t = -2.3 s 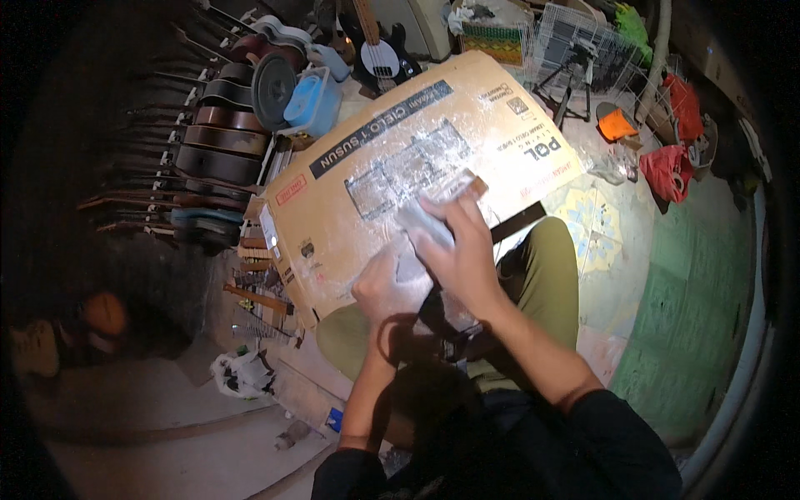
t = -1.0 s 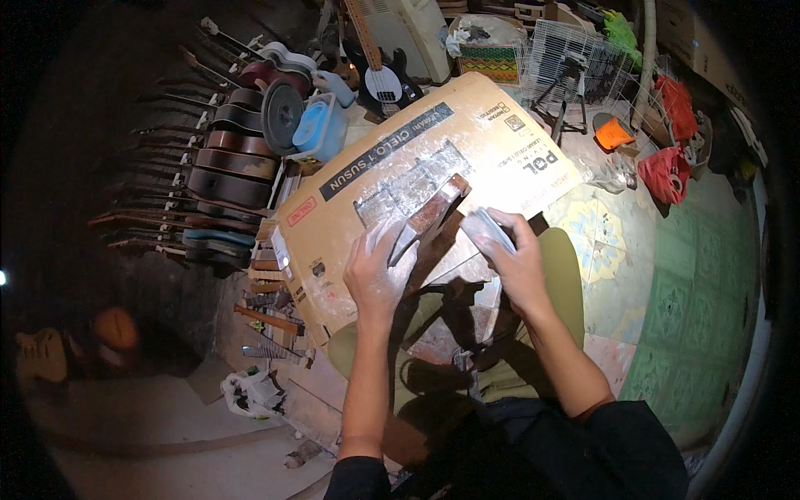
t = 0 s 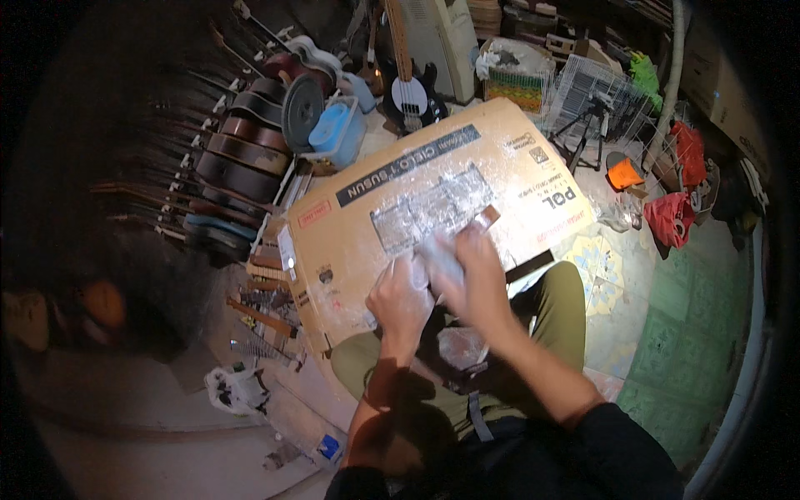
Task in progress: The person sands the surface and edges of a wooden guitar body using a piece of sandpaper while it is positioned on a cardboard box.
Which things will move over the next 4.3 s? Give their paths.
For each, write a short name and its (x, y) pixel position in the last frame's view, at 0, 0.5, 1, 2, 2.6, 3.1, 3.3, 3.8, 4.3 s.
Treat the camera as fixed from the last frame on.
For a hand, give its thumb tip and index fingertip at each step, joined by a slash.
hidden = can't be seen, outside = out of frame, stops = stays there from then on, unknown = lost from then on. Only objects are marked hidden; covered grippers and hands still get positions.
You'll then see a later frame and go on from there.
wooden guitar body: (431, 260) (436, 242) (436, 243) (418, 246) (426, 250) (446, 269) (443, 278) (450, 280) (450, 281)
grey sanding block: (441, 256) (505, 272) (490, 302) (493, 306) (491, 297) (484, 264) (477, 262) (504, 230) (516, 227)
left hand: (419, 271)/(412, 265) (424, 244)/(400, 213) (415, 232)/(396, 211) (395, 225)/(388, 218) (425, 245)/(406, 215) (454, 279)/(434, 248) (453, 288)/(440, 259) (459, 297)/(448, 263) (462, 302)/(452, 270)
right hand: (437, 269)/(442, 241) (496, 272)/(502, 259) (483, 305)/(488, 297) (487, 310)/(490, 301) (489, 302)/(493, 290) (477, 271)/(483, 246) (470, 270)/(476, 246) (501, 247)/(509, 223) (504, 254)/(512, 230)

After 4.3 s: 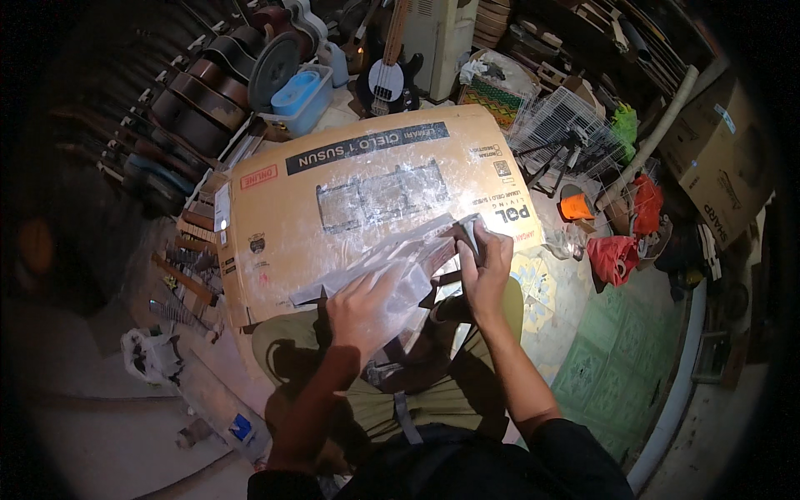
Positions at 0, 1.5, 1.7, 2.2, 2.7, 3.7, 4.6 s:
wooden guitar body: (394, 275) (394, 273) (395, 273) (394, 273) (395, 270) (353, 228) (367, 235)
grey sanding block: (470, 234) (451, 243) (452, 238) (437, 245) (439, 233) (409, 298) (463, 273)
left hand: (401, 299)/(397, 264) (394, 290)/(388, 256) (396, 294)/(390, 259) (397, 289)/(386, 257) (395, 293)/(385, 261) (342, 211)/(315, 179) (382, 312)/(382, 299)
right hand: (452, 258)/(466, 235) (443, 263)/(455, 241) (445, 260)/(457, 237) (427, 269)/(438, 244) (434, 270)/(443, 245) (419, 303)/(425, 296) (471, 264)/(479, 252)

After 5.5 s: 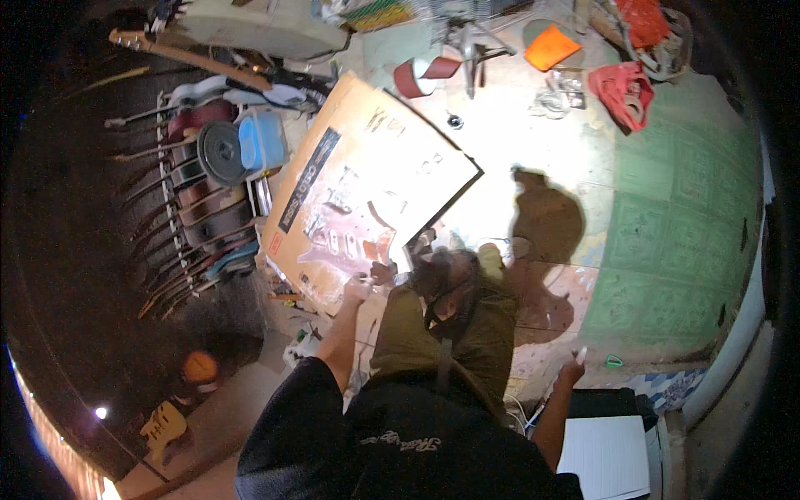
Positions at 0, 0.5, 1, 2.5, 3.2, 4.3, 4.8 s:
left hand: (374, 279)/(366, 272) (450, 219)/(444, 212) (671, 123)/(662, 116) unknown
right hand: (571, 356)/(568, 353) (608, 378)/(603, 378) (636, 337)/(636, 339) unknown

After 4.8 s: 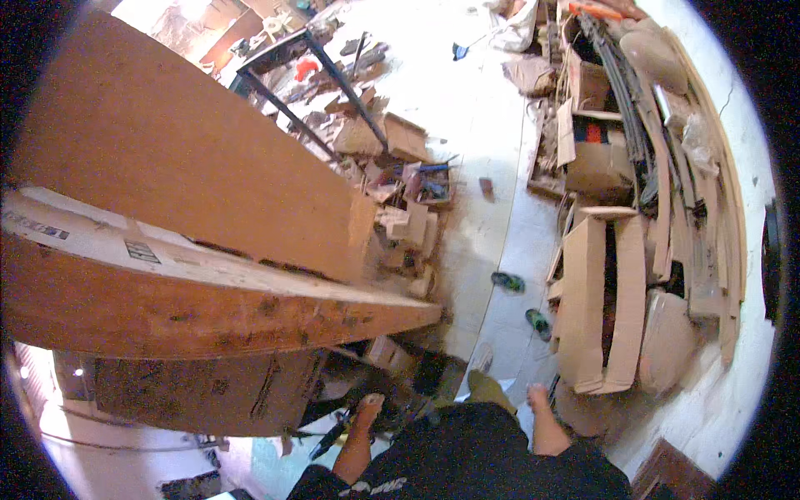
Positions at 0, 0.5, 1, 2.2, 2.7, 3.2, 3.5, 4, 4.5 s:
left hand: (381, 395)/(386, 400) (392, 416)/(395, 421) (405, 430)/(410, 433) outside outside outside outside outside outside
right hand: (525, 384)/(526, 387) (515, 364)/(519, 366) (514, 382)/(524, 376) (502, 385)/(502, 382) (396, 461)/(403, 456) (454, 447)/(461, 443) (486, 447)/(490, 444) (457, 442)/(466, 440) (367, 462)/(372, 457)

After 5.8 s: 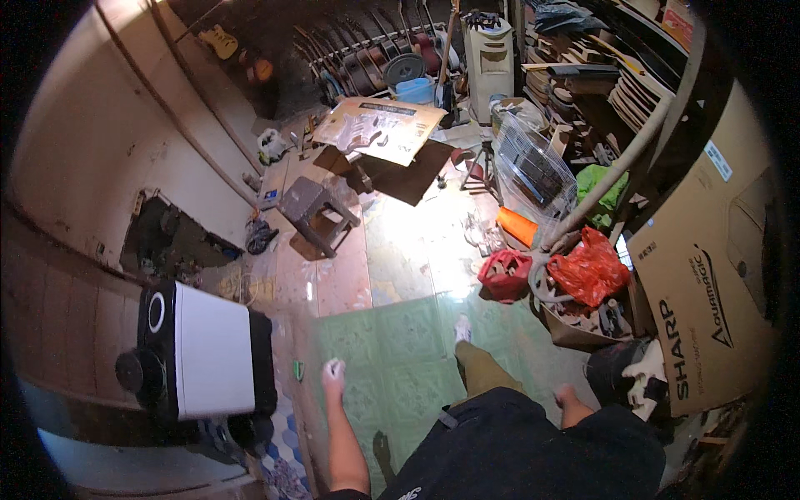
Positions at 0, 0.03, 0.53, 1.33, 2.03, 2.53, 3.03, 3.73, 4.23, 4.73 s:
dark red sandpaper sheet: (462, 159) (462, 159) (462, 159) (462, 159) (469, 170) (447, 168) (419, 181) (317, 131) (313, 147) (316, 159)
left hand: (345, 367)/(342, 365) (334, 355)/(331, 354) (353, 366)/(351, 372) (312, 193)/(313, 195) (299, 199)/(293, 207) (286, 173)/(284, 175) (312, 150)/(313, 149) (324, 159)/(339, 147) (323, 164)/(331, 160) (330, 168)/(333, 170)
right hand: (556, 387)/(557, 390) (552, 395)/(553, 398) (441, 224)/(446, 226) (435, 177)/(436, 183) (465, 191)/(471, 188) (462, 183)/(466, 185) (438, 198)/(442, 199) (333, 160)/(338, 158) (327, 165)/(330, 166) (337, 171)/(339, 173)

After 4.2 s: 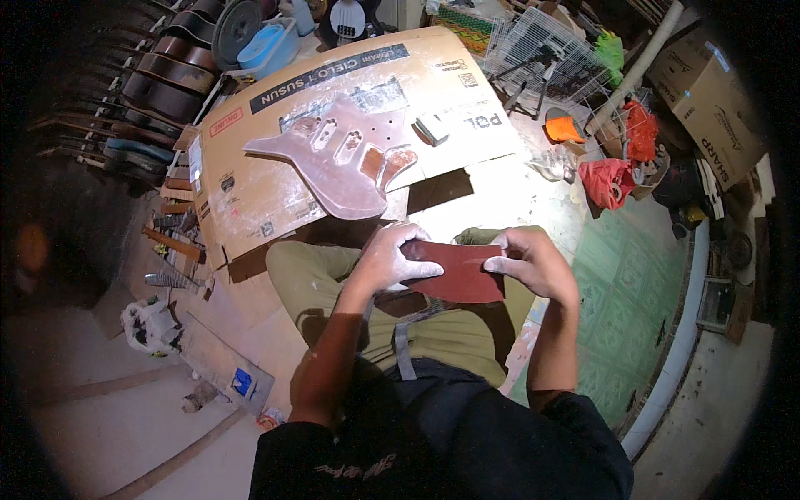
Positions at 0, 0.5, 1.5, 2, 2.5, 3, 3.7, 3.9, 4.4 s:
grey sanding block: (431, 129) (431, 129) (431, 129) (431, 129) (427, 130) (448, 198) (428, 276) (424, 283) (424, 276)
dark red sandpaper sheet: (455, 271) (438, 281) (411, 240) (417, 243) (387, 251) (399, 253) (414, 256) (412, 258) (417, 251)
left hand: (440, 269)/(425, 242) (444, 258)/(441, 253) (433, 276)/(437, 272) (419, 239)/(410, 226) (386, 247)/(383, 242) (395, 251)/(395, 248) (412, 259)/(405, 237) (414, 261)/(408, 240) (411, 254)/(407, 239)
right hand: (487, 265)/(501, 259) (457, 248)/(460, 247) (460, 223)/(468, 229) (411, 213)/(415, 216) (432, 139)/(443, 130) (446, 208)/(444, 214) (434, 266)/(412, 249) (427, 266)/(407, 258) (426, 242)/(411, 246)

